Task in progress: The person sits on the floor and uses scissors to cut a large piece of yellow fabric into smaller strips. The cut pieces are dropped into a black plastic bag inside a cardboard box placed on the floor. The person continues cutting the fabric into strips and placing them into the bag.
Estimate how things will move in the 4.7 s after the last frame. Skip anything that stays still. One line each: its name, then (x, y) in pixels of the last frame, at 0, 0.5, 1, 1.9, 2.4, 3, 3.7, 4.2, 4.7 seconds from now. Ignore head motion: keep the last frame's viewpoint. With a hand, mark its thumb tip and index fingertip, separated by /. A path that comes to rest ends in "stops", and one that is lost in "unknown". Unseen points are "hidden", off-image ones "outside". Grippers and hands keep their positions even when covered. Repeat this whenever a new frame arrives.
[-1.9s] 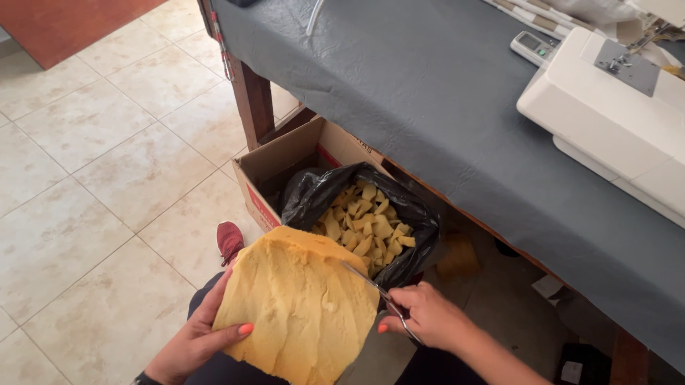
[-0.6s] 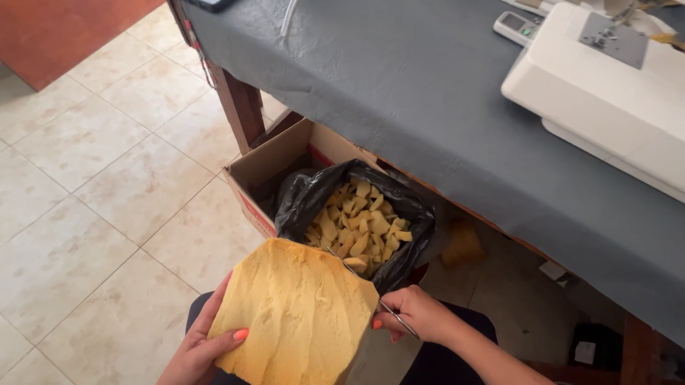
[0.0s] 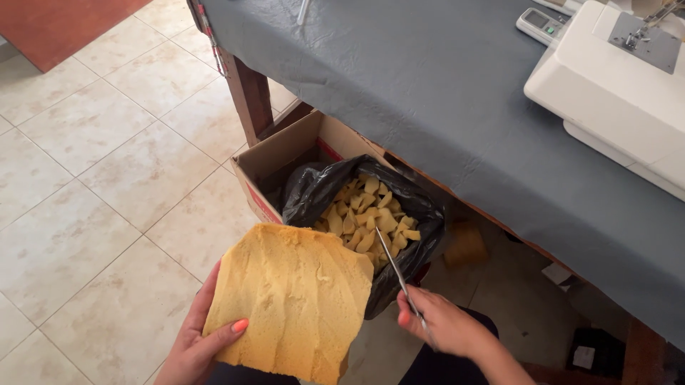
metal scissors: (400, 279) (375, 282) (393, 278) (390, 280) (385, 309) (380, 287) (377, 285) (382, 284) (386, 316)
right hand: (393, 315)/(401, 319) (366, 318)/(399, 313) (378, 308)/(401, 310) (383, 298)/(395, 312) (369, 330)/(382, 323) (375, 316)/(383, 325) (365, 314)/(397, 318) (374, 311)/(384, 326) (373, 340)/(383, 328)

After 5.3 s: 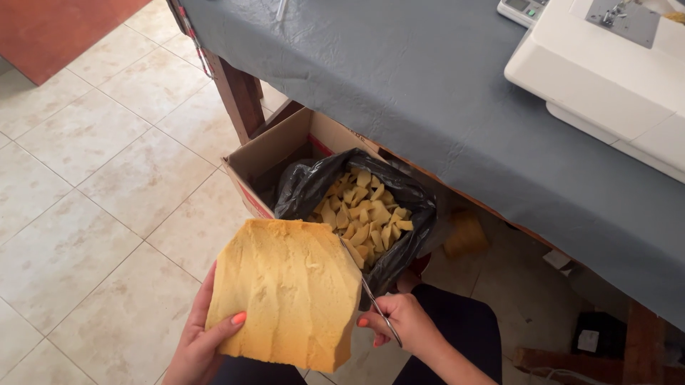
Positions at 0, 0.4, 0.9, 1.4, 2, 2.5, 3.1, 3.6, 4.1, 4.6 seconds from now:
large yellow foam sheet: (286, 293) (269, 278) (297, 268) (295, 301) (295, 310) (288, 306) (290, 307) (281, 301) (292, 305) (290, 298)
metal scissors: (369, 293) (383, 274) (411, 261) (389, 258) (386, 300) (371, 282) (364, 288) (376, 284) (363, 282) (376, 275)
left hand: (242, 317)/(220, 262) (227, 310)/(205, 260) (262, 334)/(232, 273) (227, 340)/(223, 263) (248, 330)/(234, 270) (250, 323)/(237, 271) (247, 323)/(253, 277) (237, 311)/(234, 267) (249, 317)/(251, 275) (250, 312)/(246, 267)
right hand: (357, 317)/(373, 333) (374, 307)/(390, 325) (369, 287)/(372, 263) (367, 292)/(368, 272) (367, 332)/(389, 302) (363, 310)/(380, 320) (354, 319)/(366, 325) (363, 308)/(379, 310) (354, 309)/(376, 315) (369, 306)/(380, 314)

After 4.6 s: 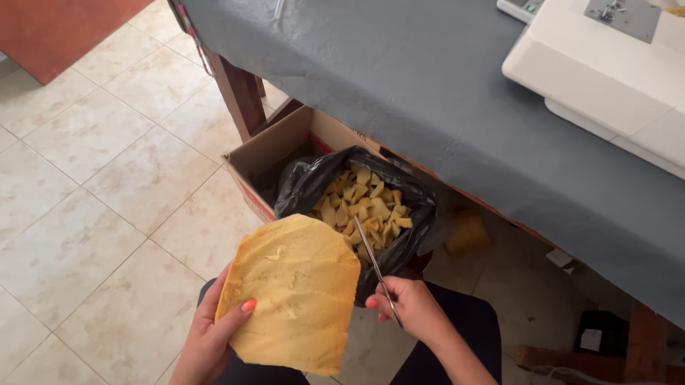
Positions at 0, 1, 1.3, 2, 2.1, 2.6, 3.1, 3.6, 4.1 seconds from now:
large yellow foam sheet: (291, 293) (291, 292) (285, 297) (294, 304) (294, 304) (295, 300) (306, 312) (309, 293) (306, 309)
metal scissors: (377, 271) (368, 274) (377, 269) (366, 288) (366, 289) (374, 279) (379, 287) (376, 271) (392, 265)
left hand: (251, 306)/(247, 262) (255, 308)/(246, 262) (244, 308)/(241, 265) (253, 313)/(260, 277) (253, 309)/(260, 272) (252, 302)/(260, 263) (266, 318)/(261, 269) (272, 295)/(271, 251) (266, 305)/(267, 261)
right hand: (370, 301)/(380, 310) (357, 300)/(380, 317) (368, 294)/(379, 309) (355, 321)/(375, 325) (355, 316)/(372, 328) (364, 306)/(379, 323) (366, 321)/(396, 307) (364, 293)/(395, 303) (385, 294)/(417, 286)

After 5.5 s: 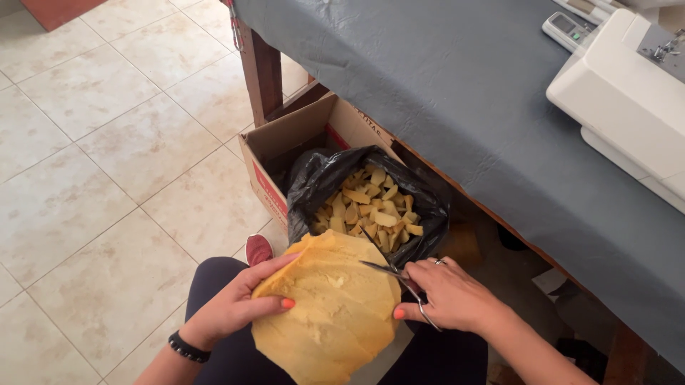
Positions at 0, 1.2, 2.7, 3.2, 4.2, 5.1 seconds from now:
large yellow foam sheet: (326, 306) (335, 317) (312, 290) (316, 291) (301, 285) (305, 284)
metal scissors: (398, 275) (382, 283) (409, 279) (385, 278) (406, 273) (384, 283)
left hand: (289, 302)/(305, 256) (298, 312)/(324, 271) (267, 293)/(278, 245) (271, 291)/(285, 246) (259, 275)/(270, 231) (263, 273)/(275, 244)
right hand: (393, 319)/(421, 297) (386, 329)/(405, 299) (403, 307)/(418, 300) (376, 317)/(405, 305) (396, 304)/(417, 308) (370, 308)/(393, 315)

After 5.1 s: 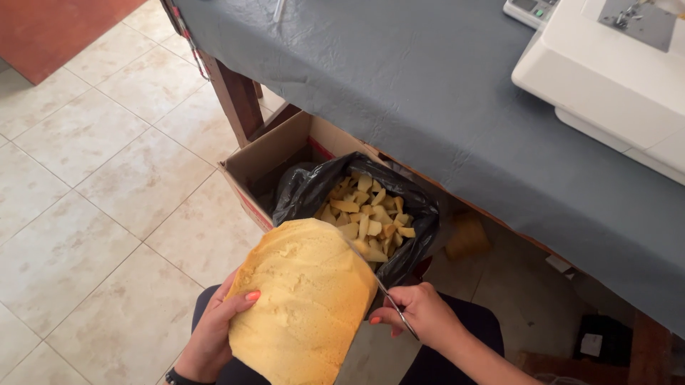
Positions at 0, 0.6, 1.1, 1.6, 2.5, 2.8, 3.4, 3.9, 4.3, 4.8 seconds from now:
large yellow foam sheet: (301, 301) (308, 305) (313, 306) (291, 295) (263, 260) (300, 283) (278, 302) (265, 291) (265, 286) (279, 293)
metal scissors: (382, 288) (381, 276) (380, 270) (381, 274) (383, 266) (409, 272) (398, 303) (368, 282) (385, 276) (365, 310)
left hand: (256, 296)/(267, 264) (269, 315)/(259, 266) (280, 316)/(271, 265) (254, 313)/(242, 267) (232, 303)/(199, 265) (237, 344)/(226, 276) (255, 344)/(256, 313) (255, 335)/(255, 307) (250, 327)/(254, 302) (245, 326)/(257, 290)
right hand: (371, 315)/(395, 320) (371, 314)/(406, 297) (370, 300)/(408, 303) (370, 311)/(403, 300) (372, 291)/(371, 299) (369, 292)/(363, 267) (378, 338)/(391, 324) (353, 308)/(367, 320) (372, 305)/(385, 315) (365, 329)/(354, 334)

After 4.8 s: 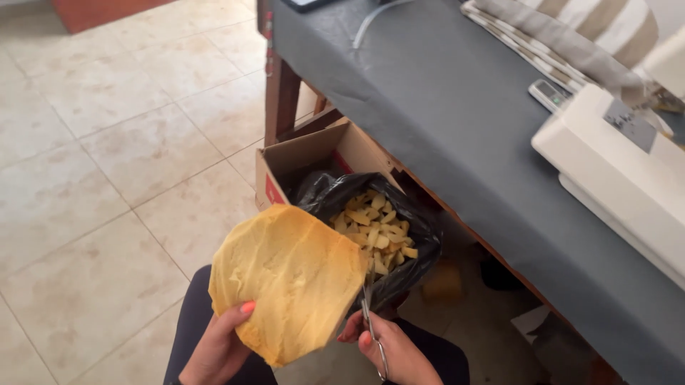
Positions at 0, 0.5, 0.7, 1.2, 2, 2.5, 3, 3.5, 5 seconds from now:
large yellow foam sheet: (287, 281) (290, 274) (294, 265) (288, 285) (284, 284) (287, 275) (290, 280) (296, 269) (298, 285)
metal scissors: (367, 313) (363, 303) (369, 288) (369, 291) (365, 312) (360, 307) (362, 288) (366, 290) (382, 291)
left hand: (252, 304)/(265, 275) (265, 296)/(268, 264) (266, 289)/(269, 258) (267, 313)/(270, 282) (256, 303)/(260, 271) (261, 294)/(264, 261) (271, 302)/(272, 272) (272, 288)/(275, 260) (270, 303)/(276, 284)
right hand: (369, 327)/(348, 336) (350, 312)/(351, 337) (356, 311)/(361, 327) (349, 320)/(382, 322) (356, 335)/(358, 338) (341, 328)/(353, 342) (340, 317)/(367, 323) (351, 305)/(361, 331) (371, 307)/(388, 318)

